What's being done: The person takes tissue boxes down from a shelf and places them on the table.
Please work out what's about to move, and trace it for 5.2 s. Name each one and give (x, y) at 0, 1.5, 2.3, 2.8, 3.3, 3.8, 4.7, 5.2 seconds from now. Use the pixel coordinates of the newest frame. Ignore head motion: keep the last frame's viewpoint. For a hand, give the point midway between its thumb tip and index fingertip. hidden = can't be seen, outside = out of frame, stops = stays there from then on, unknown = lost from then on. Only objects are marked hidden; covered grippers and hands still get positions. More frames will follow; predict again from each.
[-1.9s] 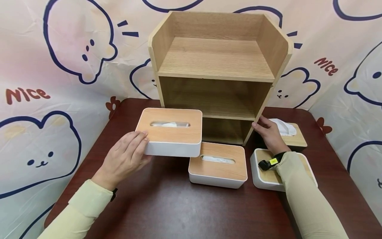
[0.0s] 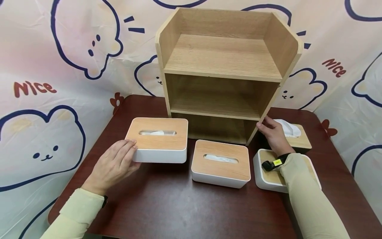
white tissue box with wooden lid: (157, 139) (157, 148) (156, 150) (154, 150) (153, 150) (153, 151) (154, 151) (156, 152)
left hand: (133, 154) (134, 161) (133, 161) (131, 162) (131, 161) (130, 162) (132, 163) (136, 167)

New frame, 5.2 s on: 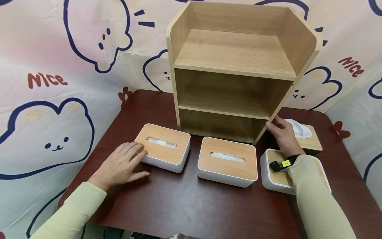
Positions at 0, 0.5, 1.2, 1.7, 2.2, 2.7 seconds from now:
left hand: (143, 162) (146, 157) (147, 144) (148, 141) (145, 140) unknown
right hand: (263, 116) (264, 116) (266, 115) (270, 112) (272, 111) unknown

